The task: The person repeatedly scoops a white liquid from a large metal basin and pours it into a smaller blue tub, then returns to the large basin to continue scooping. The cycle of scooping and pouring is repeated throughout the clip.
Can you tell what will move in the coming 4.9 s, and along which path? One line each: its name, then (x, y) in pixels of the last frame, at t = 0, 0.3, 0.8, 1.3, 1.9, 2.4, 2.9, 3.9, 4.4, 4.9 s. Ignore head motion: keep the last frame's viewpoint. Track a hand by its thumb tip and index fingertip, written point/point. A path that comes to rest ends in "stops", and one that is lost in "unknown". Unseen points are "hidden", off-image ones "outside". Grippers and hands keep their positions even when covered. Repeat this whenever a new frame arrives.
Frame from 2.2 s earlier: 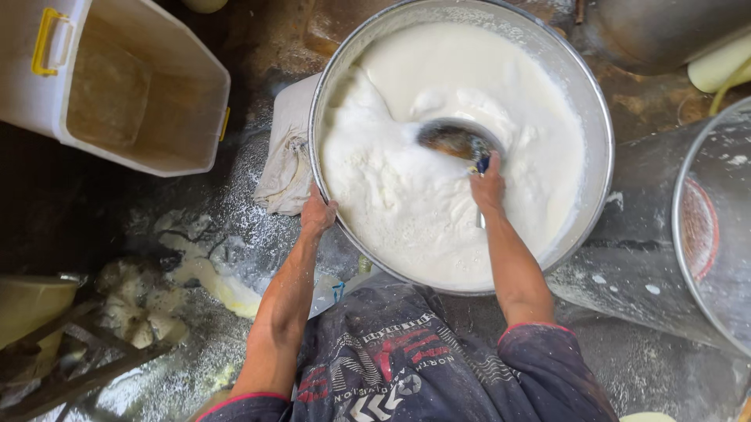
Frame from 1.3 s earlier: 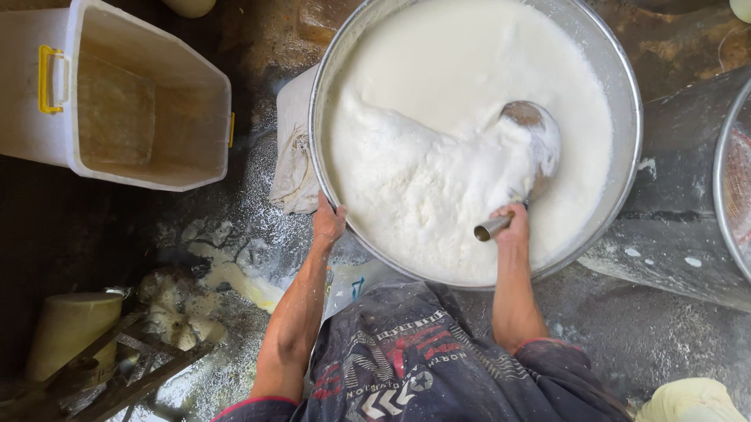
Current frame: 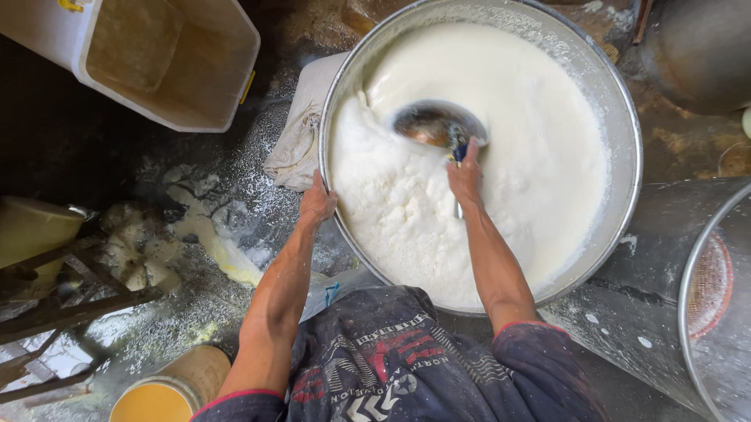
large metal ladle: (444, 129) (479, 177) (530, 234) (518, 143) (444, 86) (453, 142) (516, 216) (491, 100) (422, 109) (463, 162)
right hand: (453, 163)/(477, 138) (484, 211)/(516, 193) (501, 277)/(525, 276) (498, 181)/(498, 188) (451, 120)/(469, 103) (460, 178)/(480, 149) (507, 256)/(544, 242) (482, 148)/(483, 153) (437, 142)/(455, 113) (473, 201)/(494, 172)

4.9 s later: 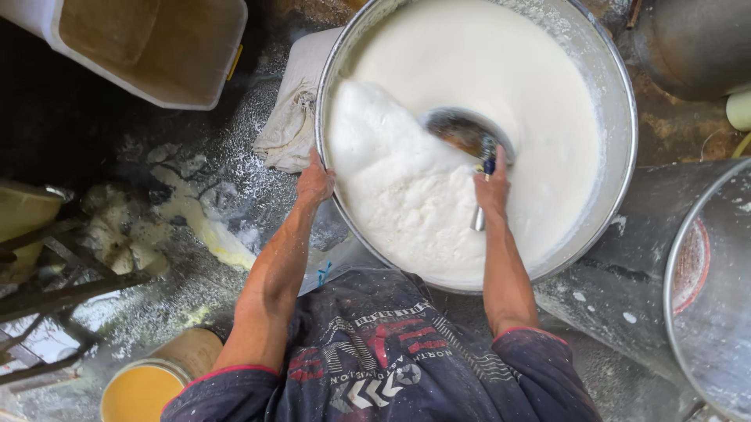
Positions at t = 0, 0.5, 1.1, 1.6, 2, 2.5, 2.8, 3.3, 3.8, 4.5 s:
large metal ladle: (469, 136) (528, 208) (515, 134) (474, 58) (431, 93) (478, 143) (508, 186) (498, 173) (493, 70) (450, 100)
left hand: (330, 171)/(311, 148) (335, 166)/(315, 143) (343, 167)/(322, 146) (337, 177)/(316, 157) (331, 172)/(308, 149) (322, 163)/(306, 142) (325, 157)/(310, 136) (327, 157)/(315, 133) (331, 162)/(319, 141) (324, 165)/(311, 141)
right hand: (480, 176)/(501, 146) (512, 244)/(547, 237) (496, 177)/(494, 184) (475, 101)/(487, 88) (441, 122)/(461, 88) (481, 178)/(506, 151) (501, 220)/(536, 204) (480, 214)/(482, 217) (484, 119)/(484, 121) (462, 129)/(477, 96)

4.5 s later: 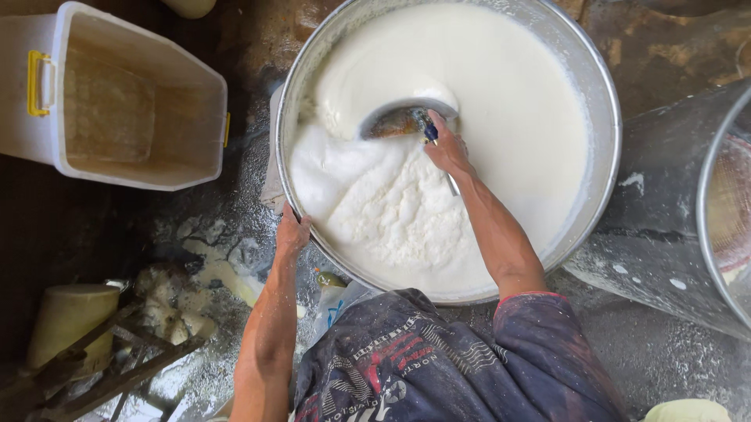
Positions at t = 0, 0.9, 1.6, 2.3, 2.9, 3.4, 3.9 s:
large metal ladle: (408, 122) (457, 194) (439, 370) outside outside outside outside
left hand: (307, 217)/(290, 199) (309, 191)/(309, 192) (341, 279)/(344, 272) outside outside (377, 387)/(374, 372) (332, 219)/(335, 226)
right hand: (429, 146)/(433, 109) (449, 213)/(473, 192) outside/(423, 420) outside outside outside outside

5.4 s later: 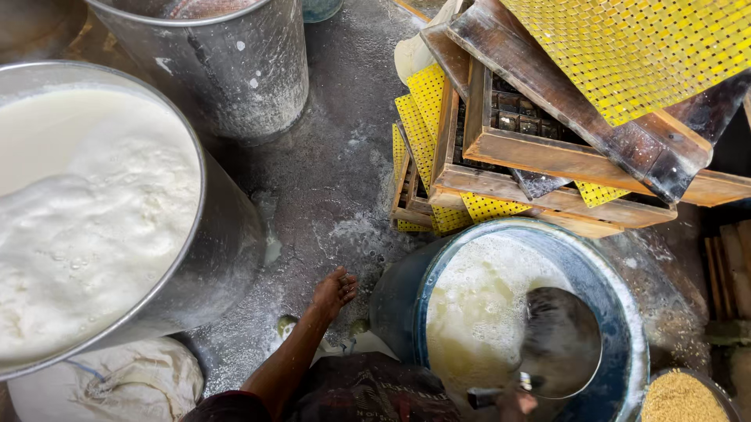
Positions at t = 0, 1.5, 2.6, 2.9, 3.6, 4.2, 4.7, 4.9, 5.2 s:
large metal ladle: (557, 345) (196, 215) (571, 310) (540, 334) (501, 267) (256, 229) (160, 209) (141, 152) (49, 117)
left hand: (342, 268)/(348, 271) (113, 314)/(131, 310) (423, 300)/(415, 269) (412, 300)/(403, 269) (282, 258)/(283, 266) (86, 332)/(96, 333) (113, 333)/(110, 343) (114, 334)/(107, 344) (106, 340)/(93, 356)
right hand: (517, 362)/(521, 376) (241, 261)/(245, 268) (541, 347)/(544, 357) (492, 352)/(490, 360) (477, 321)/(479, 330) (290, 286)/(295, 296) (209, 238)/(215, 241) (202, 192)/(200, 186) (97, 124)/(99, 119)

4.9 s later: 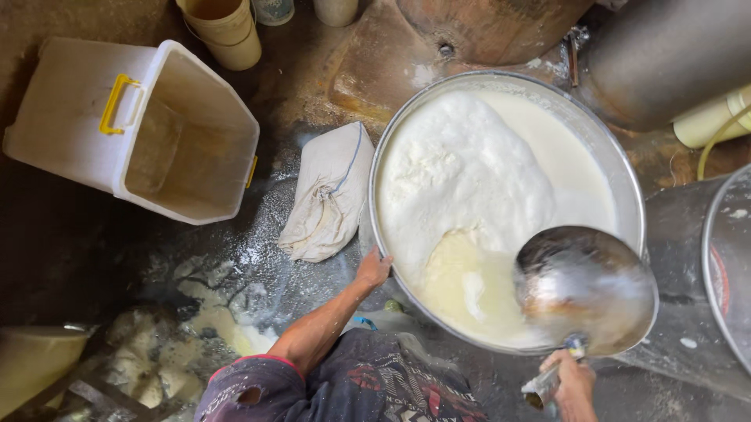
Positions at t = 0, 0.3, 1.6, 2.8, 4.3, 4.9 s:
large metal ladle: (584, 293) (594, 199) (490, 178) (546, 170) (552, 221) (557, 215)
left hand: (390, 256)/(377, 243) (385, 250)/(368, 236) (398, 248)/(379, 234) (399, 240)/(384, 224) stops
right hand: (550, 350)/(555, 346) (594, 237)/(599, 237) (506, 204)/(522, 179) (536, 206)/(537, 212) (559, 257)/(587, 237) (545, 258)/(548, 262)

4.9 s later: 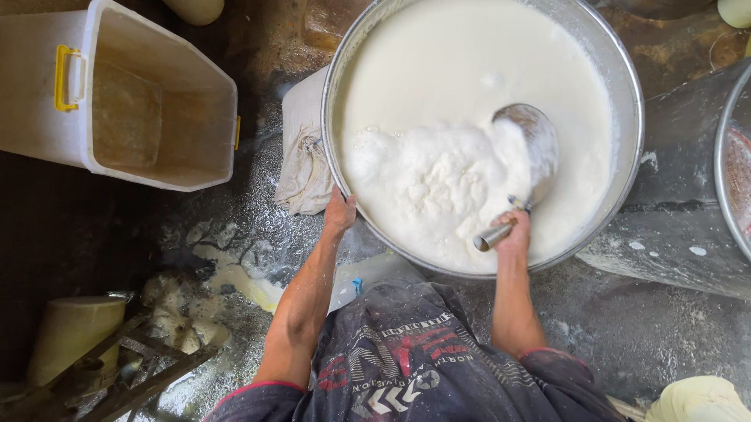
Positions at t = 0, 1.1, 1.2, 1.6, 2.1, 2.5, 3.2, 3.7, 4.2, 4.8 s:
large metal ladle: (524, 159) (422, 111) (434, 116) (505, 152) (536, 187) (499, 140) (417, 78) (453, 117) (515, 163) (498, 146)
left hand: (353, 197)/(338, 182) (349, 205)/(333, 193) (349, 204)/(333, 195) (348, 205)/(330, 196) (349, 200)/(334, 191) (349, 202)/(337, 193) (350, 207)/(331, 197) (350, 205)/(331, 196) (346, 202)/(331, 194) (350, 198)/(336, 187)
right hand: (512, 208)/(515, 212) (444, 134)/(450, 99) (456, 141)/(462, 107) (518, 184)/(539, 155) (530, 233)/(553, 221) (497, 182)/(499, 186) (439, 111)/(452, 82) (472, 145)/(480, 110) (519, 204)/(548, 176) (494, 188)/(498, 190)

